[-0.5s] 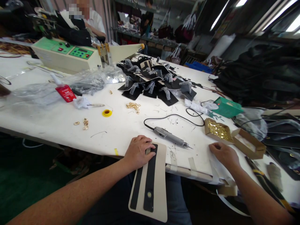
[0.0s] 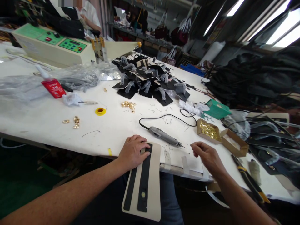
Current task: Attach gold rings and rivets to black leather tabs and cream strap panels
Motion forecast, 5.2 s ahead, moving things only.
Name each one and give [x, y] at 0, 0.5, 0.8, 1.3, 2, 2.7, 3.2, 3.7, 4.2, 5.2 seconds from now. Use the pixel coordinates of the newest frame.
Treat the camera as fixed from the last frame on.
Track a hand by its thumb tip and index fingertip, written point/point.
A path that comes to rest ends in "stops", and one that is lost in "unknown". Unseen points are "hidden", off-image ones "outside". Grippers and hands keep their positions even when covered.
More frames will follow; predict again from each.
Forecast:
grey electric screwdriver: [165, 136] [165, 136] [165, 136] [165, 136] [165, 136] [176, 135] [175, 135] [173, 134] [170, 133] [166, 130]
small gold rivet: [191, 145] [175, 146] [164, 146] [147, 147] [148, 150] [148, 149] [148, 149] [148, 149] [148, 148] [151, 151]
right hand: [191, 144]/[191, 149] [149, 149]/[150, 153] [148, 148]/[150, 153] [148, 150]/[151, 151] [153, 145]/[153, 147] [174, 130]/[168, 127] [155, 134]/[160, 134] [152, 134]/[155, 138] unknown

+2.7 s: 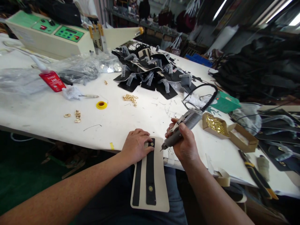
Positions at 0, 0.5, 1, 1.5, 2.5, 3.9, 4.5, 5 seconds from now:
narrow cream and black strap panel: [150, 175] [150, 176] [149, 176] [150, 175] [152, 174] [158, 202] [154, 184] [145, 173]
grey electric screwdriver: [182, 129] [181, 129] [179, 128] [176, 127] [171, 124] [180, 138] stops
left hand: [153, 147]/[152, 142] [152, 147]/[152, 142] [152, 147]/[152, 142] [152, 147]/[152, 142] [154, 148]/[153, 143] [153, 165]/[151, 158] [146, 158]/[153, 157] [144, 161]/[143, 154]
right hand: [181, 123]/[173, 121] [160, 128]/[165, 128] [156, 128]/[159, 132] unknown

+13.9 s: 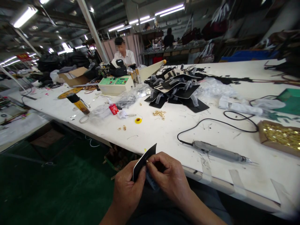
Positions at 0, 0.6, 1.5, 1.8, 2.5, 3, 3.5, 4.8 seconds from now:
wide cream and black strap panel: [145, 167] [144, 168] [154, 164] [160, 175] [166, 173] [171, 177] [172, 173] [167, 174]
left hand: [144, 167]/[147, 161] [143, 168]/[148, 161] [156, 177]/[152, 151] [154, 153]/[158, 145] [169, 148]/[167, 147] [176, 153]/[175, 151] [177, 152]/[177, 150] [174, 154]/[175, 152]
right hand: [150, 162]/[148, 166] [148, 160]/[148, 162] [156, 158]/[153, 156] [169, 147]/[167, 152] [176, 149]/[175, 151] [181, 154]/[180, 156] [182, 153]/[180, 154] [180, 152]/[180, 148]

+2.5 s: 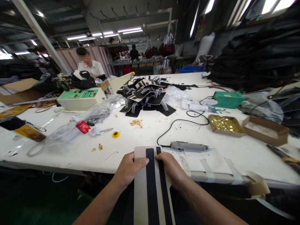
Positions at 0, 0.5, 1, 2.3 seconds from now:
wide cream and black strap panel: [152, 187] [158, 188] [158, 184] [154, 186]
left hand: [150, 159]/[149, 158] [158, 162]/[156, 159] [159, 160]/[158, 156] [156, 161]/[157, 159]
right hand: [157, 157]/[156, 159] [163, 160]/[161, 163] [163, 158]/[162, 160] [162, 157]/[161, 153]

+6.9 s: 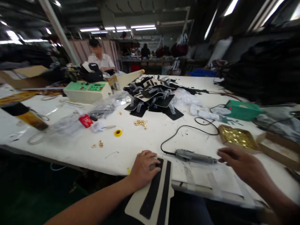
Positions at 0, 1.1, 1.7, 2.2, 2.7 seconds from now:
wide cream and black strap panel: [153, 193] [152, 201] [152, 200] [152, 199] [151, 197]
right hand: [216, 149]/[217, 152] [158, 164]/[157, 167] [158, 166]/[159, 166] [159, 165]/[158, 167] [190, 161]/[189, 152]

